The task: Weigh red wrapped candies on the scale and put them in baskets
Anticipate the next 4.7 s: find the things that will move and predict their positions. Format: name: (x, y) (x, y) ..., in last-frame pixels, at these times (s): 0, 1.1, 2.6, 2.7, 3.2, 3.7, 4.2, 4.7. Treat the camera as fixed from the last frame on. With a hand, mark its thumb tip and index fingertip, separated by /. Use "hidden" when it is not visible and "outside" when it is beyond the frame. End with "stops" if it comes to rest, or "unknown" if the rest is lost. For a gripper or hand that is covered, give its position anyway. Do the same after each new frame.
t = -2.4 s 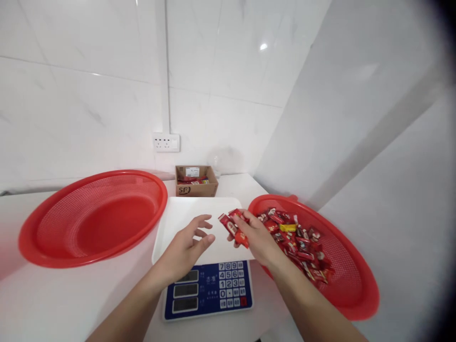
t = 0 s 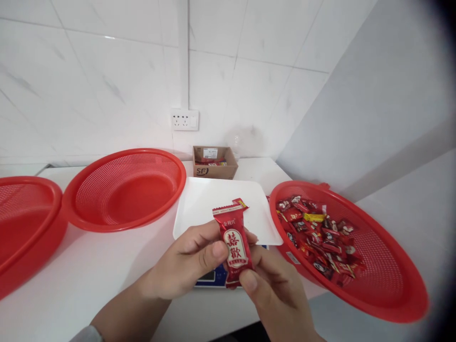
long red candy with cream label: (234, 244) (235, 246) (261, 271) (260, 272) (264, 276) (264, 274) (260, 266) (265, 284)
left hand: (223, 244)/(250, 239) (225, 242)/(255, 242) (238, 274)/(235, 243) (239, 276)/(236, 244) (244, 277)/(241, 244) (248, 286)/(248, 245) (237, 274)/(242, 253) (238, 281)/(248, 263)
right hand: (243, 274)/(231, 287) (243, 276)/(230, 293) (254, 293)/(249, 251) (254, 289)/(250, 253) (265, 316)/(252, 253) (272, 295)/(260, 262) (266, 280)/(265, 259) (247, 290)/(256, 267)

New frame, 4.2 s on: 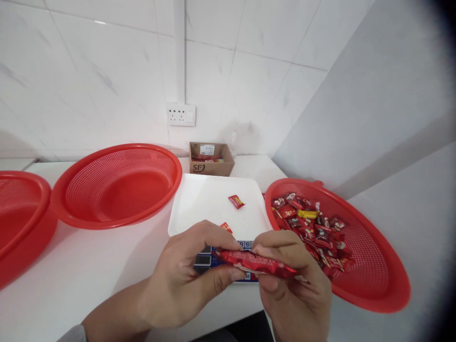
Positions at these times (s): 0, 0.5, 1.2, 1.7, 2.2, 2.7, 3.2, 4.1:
long red candy with cream label: (255, 263) (260, 281) (262, 282) (256, 272) (256, 263) (252, 256) (244, 248) (212, 209)
left hand: (232, 271)/(237, 251) (233, 279)/(243, 261) (236, 283)/(244, 266) (229, 278)/(242, 270) (240, 295)/(244, 258) (231, 275)/(236, 238) (231, 268)/(232, 230) (204, 207)/(206, 209)
right hand: (261, 277)/(260, 256) (242, 288)/(251, 264) (248, 289)/(255, 268) (254, 305)/(260, 245) (268, 280)/(264, 245) (259, 269)/(263, 235) (253, 259)/(265, 229) (218, 242)/(214, 227)

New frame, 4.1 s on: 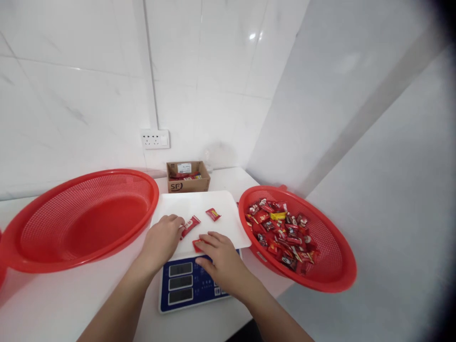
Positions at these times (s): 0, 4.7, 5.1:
small orange-red candy: (198, 245) (211, 235) (211, 235)
large red and white snack packet: hidden (259, 223) (246, 231)
right hand: (197, 259)/(193, 244) (261, 221)/(261, 220) (251, 233)/(248, 222)

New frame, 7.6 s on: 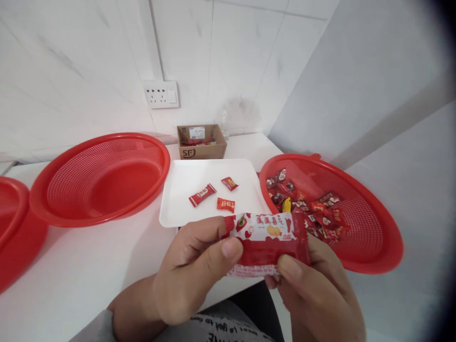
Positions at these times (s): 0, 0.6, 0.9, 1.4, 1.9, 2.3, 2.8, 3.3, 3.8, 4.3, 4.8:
large red and white snack packet: (266, 243) (262, 245) (265, 247) (265, 247) (263, 246) (267, 247) (266, 246) (267, 248) (267, 250) (267, 262) (270, 263)
left hand: (243, 238)/(274, 259) (238, 241)/(254, 267) (239, 241)/(268, 259) (240, 242)/(278, 265) (228, 238)/(246, 269) (238, 239)/(272, 255) (238, 242)/(239, 273) (238, 242)/(256, 270) (244, 248)/(274, 285) (230, 242)/(234, 261) (228, 236)/(225, 273)
right hand: (279, 250)/(274, 272) (272, 251)/(254, 246) (273, 250)/(265, 252) (275, 255)/(271, 276) (278, 268)/(269, 284) (274, 273)/(266, 281) (268, 261)/(267, 284) (267, 262)/(266, 277) (262, 265)/(262, 287) (263, 275)/(265, 290) (264, 280)/(259, 292)

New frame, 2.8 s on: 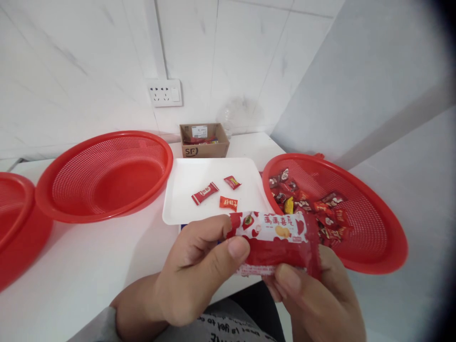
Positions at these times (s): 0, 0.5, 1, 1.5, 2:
large red and white snack packet: (273, 243) (274, 245) (274, 247) (274, 258) (277, 259)
left hand: (245, 238)/(246, 269) (246, 239)/(263, 266) (252, 245)/(281, 281) (237, 238)/(240, 257) (235, 232)/(231, 269)
right hand: (275, 258)/(274, 280) (274, 258)/(273, 274) (269, 262)/(269, 284) (270, 271)/(272, 286) (273, 275)/(267, 287)

